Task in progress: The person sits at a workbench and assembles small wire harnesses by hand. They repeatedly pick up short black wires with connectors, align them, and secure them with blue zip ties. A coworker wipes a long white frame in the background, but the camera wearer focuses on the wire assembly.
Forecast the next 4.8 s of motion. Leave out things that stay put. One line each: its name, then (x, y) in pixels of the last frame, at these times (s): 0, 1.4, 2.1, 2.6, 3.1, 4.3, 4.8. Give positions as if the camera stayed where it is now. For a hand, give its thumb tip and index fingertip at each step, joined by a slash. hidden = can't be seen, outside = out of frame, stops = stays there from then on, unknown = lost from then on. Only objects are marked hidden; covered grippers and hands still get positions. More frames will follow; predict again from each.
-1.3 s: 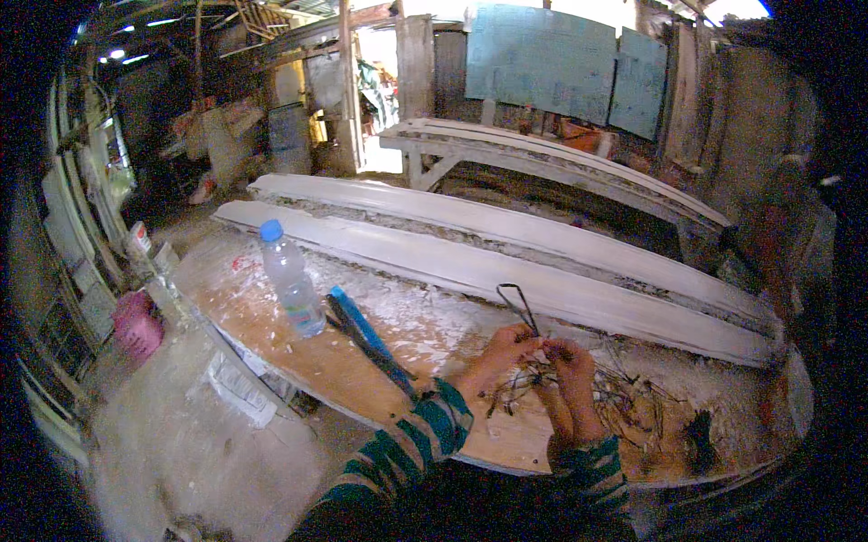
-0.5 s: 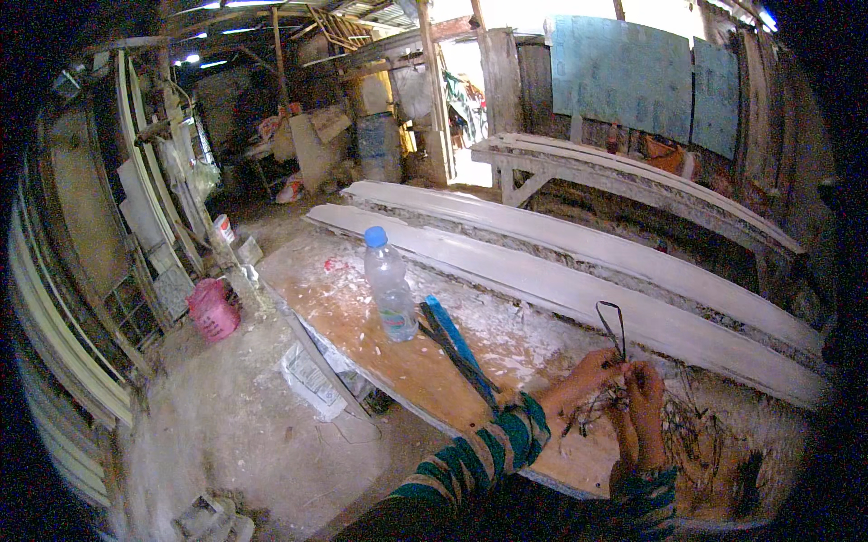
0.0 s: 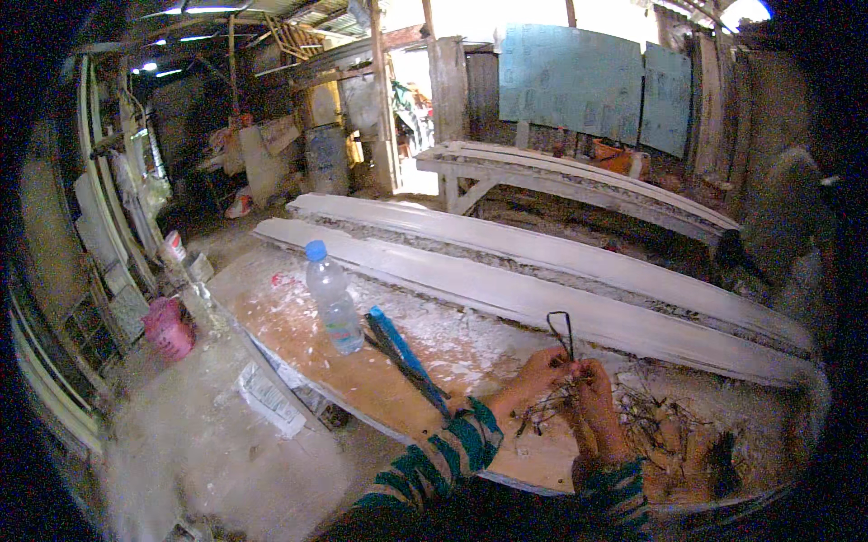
short black wire loop: (564, 337) (573, 343) (573, 329) (571, 340) (578, 340) (578, 340) (586, 336)

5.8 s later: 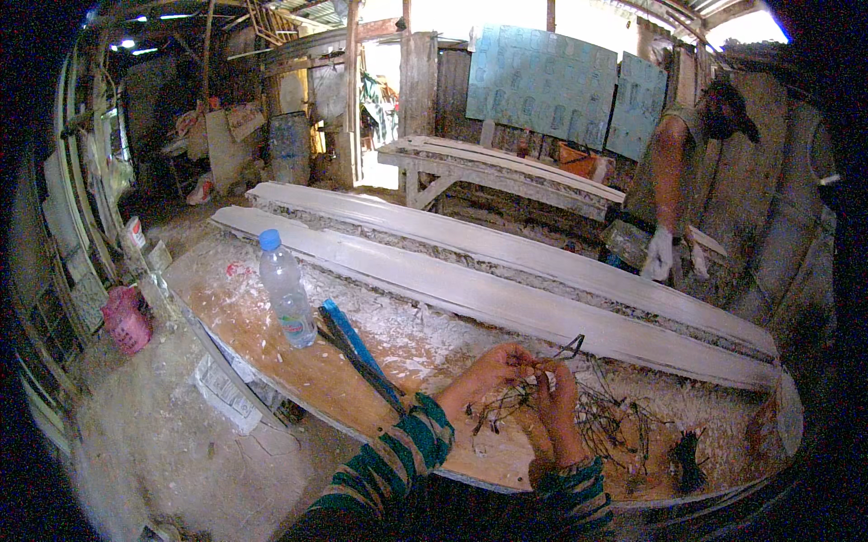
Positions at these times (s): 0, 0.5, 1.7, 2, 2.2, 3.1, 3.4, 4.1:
short black wire loop: (560, 352) (560, 354) (539, 365) stops
left hand: (530, 371)/(529, 362) (527, 366)/(527, 360) (535, 373)/(533, 343) (537, 371)/(534, 344) (538, 368)/(532, 342) (529, 375)/(521, 342) (531, 373)/(521, 339) (533, 370)/(527, 335)

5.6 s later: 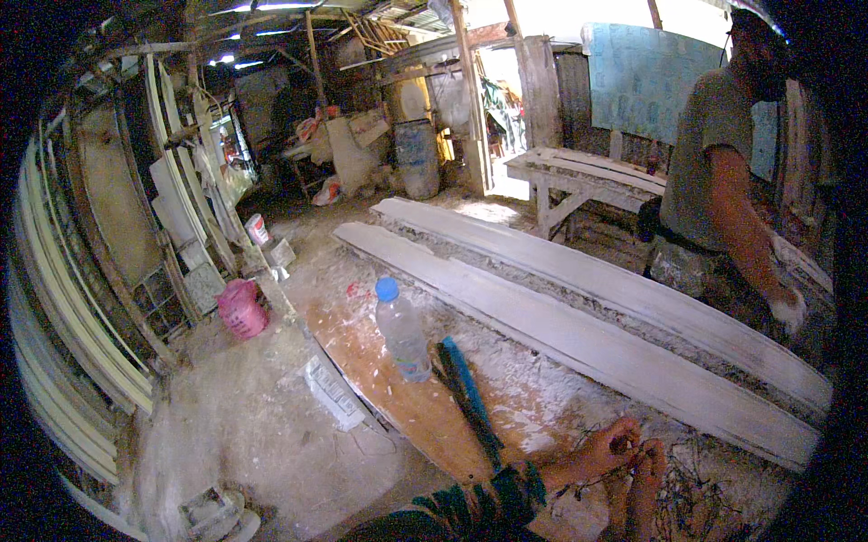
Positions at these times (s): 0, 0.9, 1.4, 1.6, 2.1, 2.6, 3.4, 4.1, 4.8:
short black wire loop: (636, 454) (631, 440) (633, 438) (634, 438) (634, 436) (638, 433) (635, 435) (635, 433) (630, 438)
right hand: (642, 454)/(643, 453) (635, 447)/(637, 447) (635, 445)/(635, 442) (637, 442)/(638, 441) (637, 444)/(645, 440) (640, 446)/(646, 439) (637, 439)/(639, 441) (636, 444)/(638, 432) (633, 445)/(633, 440)

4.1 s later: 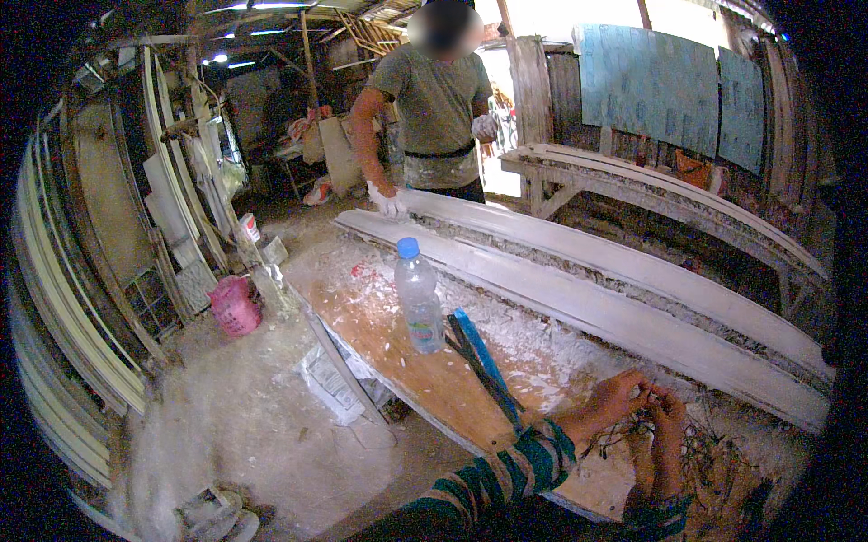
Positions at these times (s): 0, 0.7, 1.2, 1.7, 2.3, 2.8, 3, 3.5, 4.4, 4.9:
short black wire loop: (650, 390) (646, 397) (650, 401) (638, 398) (660, 389) (652, 386) (652, 386) (633, 385) (647, 414) (642, 383)
left hand: (647, 394)/(642, 388) (645, 398)/(636, 388) (641, 395)/(636, 387) (642, 379)/(641, 369) (638, 405)/(650, 386) (632, 395)/(641, 383) (629, 391)/(638, 382) (622, 370)/(619, 366) (632, 431)/(628, 429) (627, 377)/(621, 375)
right hand: (651, 402)/(652, 391) (649, 402)/(648, 398) (647, 405)/(652, 393) (634, 411)/(637, 402) (664, 393)/(669, 396) (668, 394)/(665, 382) (673, 394)/(670, 384) (663, 401)/(654, 393) (656, 405)/(660, 393) (662, 393)/(665, 391)

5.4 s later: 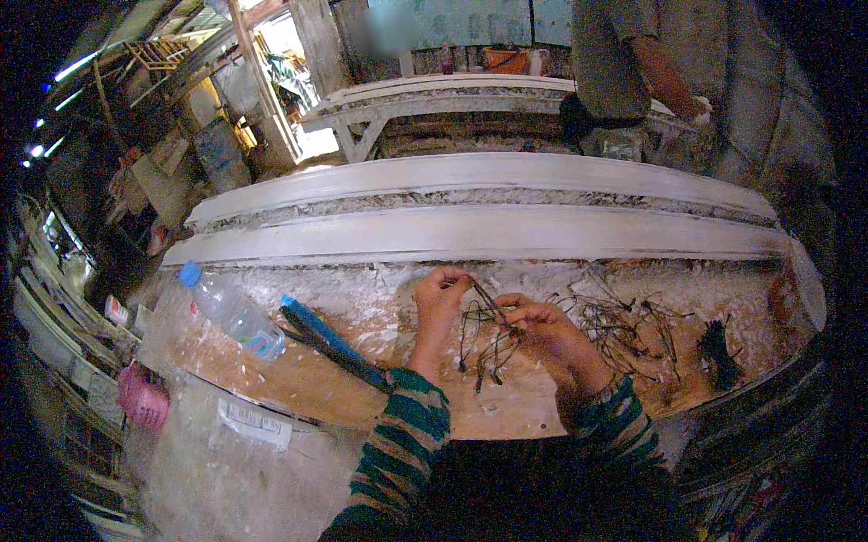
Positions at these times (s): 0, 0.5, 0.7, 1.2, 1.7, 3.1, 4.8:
short black wire loop: (487, 299) (511, 294) (529, 307) (493, 289) (486, 309) (506, 286) (525, 299)
left hand: (470, 279)/(467, 278) (502, 302)/(495, 303) (514, 330)/(508, 327) (472, 282)/(464, 281) (481, 285)/(473, 285) (486, 285)/(477, 290) (514, 317)/(504, 323)
right hand: (520, 324)/(509, 321) (527, 299)/(535, 298) (545, 288)/(549, 286) (523, 302)/(525, 300) (507, 340)/(501, 337) (534, 295)/(534, 289) (539, 287)/(542, 283)

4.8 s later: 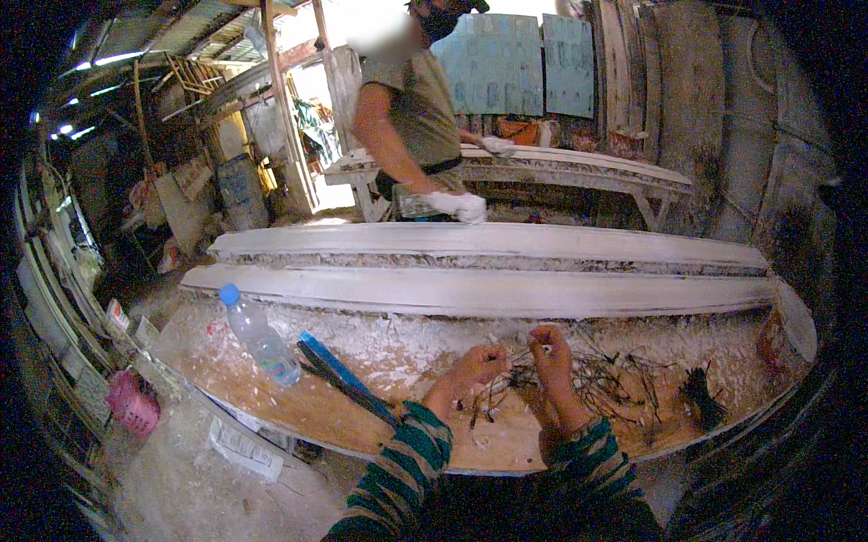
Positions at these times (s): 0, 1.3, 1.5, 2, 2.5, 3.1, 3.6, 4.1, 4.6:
short black wire loop: (519, 352) (496, 358) (503, 350) (527, 361) (526, 358) (500, 345) (480, 351) (493, 348) (506, 334)
left hand: (509, 367)/(499, 373) (493, 346)/(490, 345) (495, 350)/(492, 347) (515, 374)/(515, 377) (521, 384)/(519, 386) (481, 333)/(475, 334) (474, 331)/(464, 334) (480, 335)/(475, 337) (492, 338)/(486, 338)
right hand: (532, 342)/(535, 339) (503, 372)/(507, 369) (512, 364)/(517, 361) (533, 347)/(540, 345) (534, 345)/(532, 335) (518, 355)/(519, 353) (500, 380)/(495, 375) (504, 369)/(508, 368) (523, 345)/(531, 348)

